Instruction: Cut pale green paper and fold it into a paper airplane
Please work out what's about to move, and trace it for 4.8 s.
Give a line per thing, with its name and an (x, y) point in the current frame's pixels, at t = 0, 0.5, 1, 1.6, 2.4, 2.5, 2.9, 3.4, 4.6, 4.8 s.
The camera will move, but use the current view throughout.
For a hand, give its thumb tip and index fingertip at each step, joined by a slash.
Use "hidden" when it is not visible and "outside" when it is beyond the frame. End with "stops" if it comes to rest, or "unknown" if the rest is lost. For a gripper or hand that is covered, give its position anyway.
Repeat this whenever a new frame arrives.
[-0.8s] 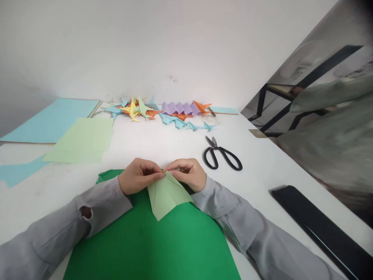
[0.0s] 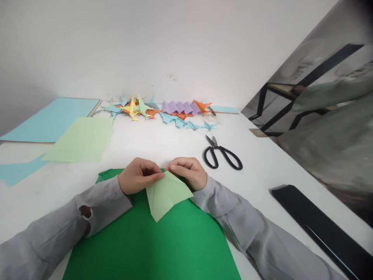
folded pale green paper: (167, 194) (164, 198) (164, 199) (163, 201) (165, 199) (165, 195) (162, 197) (160, 200) (163, 164) (170, 153)
left hand: (166, 176)/(162, 181) (166, 177)/(162, 183) (166, 179)/(161, 184) (165, 180)/(161, 185) (166, 178)/(161, 184) (166, 176)/(162, 181) (166, 176)/(163, 179) (167, 176)/(159, 181) (154, 153)/(151, 159) (162, 157)/(160, 163)
right hand: (167, 169)/(166, 172) (163, 177)/(168, 177) (162, 180)/(166, 177) (162, 174)/(170, 177) (162, 169)/(174, 176) (166, 163)/(174, 174) (162, 171)/(168, 175) (161, 173)/(167, 178) (176, 153)/(176, 157) (182, 153)/(178, 157)

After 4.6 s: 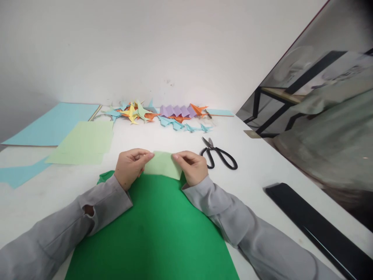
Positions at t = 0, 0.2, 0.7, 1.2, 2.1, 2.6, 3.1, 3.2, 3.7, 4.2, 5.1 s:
folded pale green paper: (162, 165) (168, 154) (165, 179) (163, 171) (162, 176) (162, 175) (161, 160) (162, 157) (160, 160) (158, 158) (167, 167)
left hand: (153, 154)/(150, 160) (160, 158)/(159, 164) (165, 170)/(163, 175) (163, 166)/(157, 163) (162, 166)/(160, 166) (163, 172)/(160, 159) (169, 146)/(163, 147) (170, 142)/(164, 144) (168, 145)/(162, 149) (166, 143)/(161, 148) (174, 155)/(157, 158)
right hand: (173, 154)/(174, 158) (179, 153)/(175, 158) (171, 161)/(169, 154) (166, 161)/(169, 161) (162, 166)/(163, 166) (162, 165)/(166, 166) (158, 153)/(162, 155) (158, 149)/(161, 154) (154, 161)/(161, 165) (153, 168)/(162, 167) (165, 152)/(169, 157)

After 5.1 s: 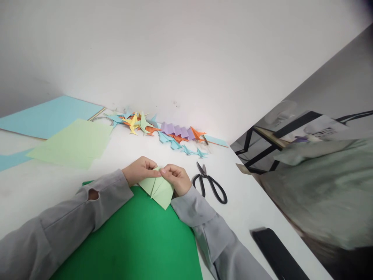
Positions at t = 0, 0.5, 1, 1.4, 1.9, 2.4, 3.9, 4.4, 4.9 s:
folded pale green paper: (157, 187) (159, 184) (161, 180) (162, 175) (161, 172) (162, 172) (159, 157) (159, 157) (159, 163)
left hand: (167, 176)/(149, 174) (163, 175)/(146, 171) (162, 179)/(156, 179) (162, 179)/(161, 171) (167, 180)/(164, 172) (163, 184)/(162, 173) (160, 158)/(160, 154) (162, 160)/(157, 155) (159, 160)/(159, 159)
right hand: (159, 170)/(161, 176) (161, 165)/(161, 172) (163, 163)/(163, 170) (164, 162)/(165, 170) (161, 164)/(167, 174) (166, 161)/(167, 171) (165, 163)/(167, 170) (163, 164)/(164, 170) (165, 166)/(167, 164)

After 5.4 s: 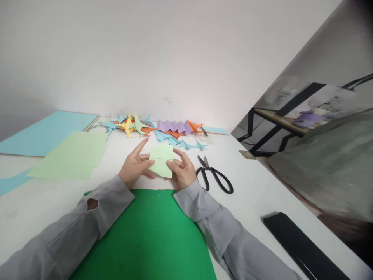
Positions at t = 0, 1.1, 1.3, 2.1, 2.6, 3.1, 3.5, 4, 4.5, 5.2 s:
folded pale green paper: (161, 160) (159, 164) (161, 168) (164, 160) (164, 164) (164, 165) stops
left hand: (157, 161)/(150, 142) (159, 164)/(156, 161) (160, 164)/(156, 160) (162, 159)/(159, 163) (165, 168)/(159, 163) (163, 163)/(155, 168) (166, 167)/(157, 166) (164, 164)/(155, 168) (167, 169)/(158, 169) (165, 166)/(158, 171)
right hand: (166, 161)/(170, 151) (163, 162)/(165, 162) (166, 159)/(165, 163) (172, 154)/(170, 166) (165, 160)/(166, 167) (160, 166)/(162, 171) (159, 167)/(160, 169) (159, 168)/(160, 169) (160, 166)/(161, 169) (158, 168)/(160, 172)

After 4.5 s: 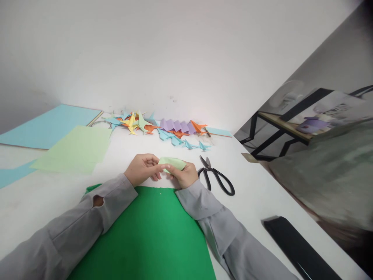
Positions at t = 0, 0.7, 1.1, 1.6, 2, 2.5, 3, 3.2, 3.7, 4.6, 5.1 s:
folded pale green paper: (171, 163) (170, 166) (168, 168) (166, 172) (166, 174) (166, 168) (166, 163) (164, 163) (161, 169) (163, 170) (160, 175)
left hand: (170, 168)/(161, 168) (169, 165)/(161, 170) (168, 164)/(157, 171) (167, 163)/(158, 167) (167, 164)/(160, 169) (164, 158)/(160, 162) (160, 157)/(160, 155) (155, 160)/(159, 153) (152, 160)/(158, 157) (162, 165)/(161, 158) (160, 162)/(161, 159)
right hand: (164, 164)/(164, 167) (162, 166)/(164, 171) (159, 170)/(161, 171) (161, 167)/(164, 175) (166, 162)/(168, 174) (167, 163)/(168, 168) (172, 158)/(168, 167) (170, 160)/(167, 164) (169, 163)/(166, 160) (169, 162)/(174, 163) (165, 164)/(164, 164)

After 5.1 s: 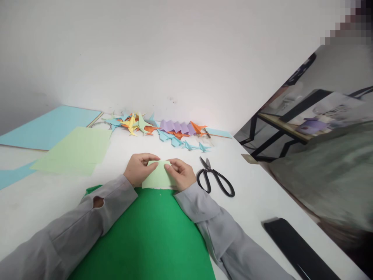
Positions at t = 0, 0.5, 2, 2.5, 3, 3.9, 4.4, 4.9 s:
right hand: (164, 165)/(164, 165) (164, 166)/(162, 162) (163, 169)/(159, 162) (159, 171)/(157, 166) (158, 171)/(160, 174) (163, 169)/(158, 165) (164, 173)/(156, 170) (163, 169)/(160, 162)

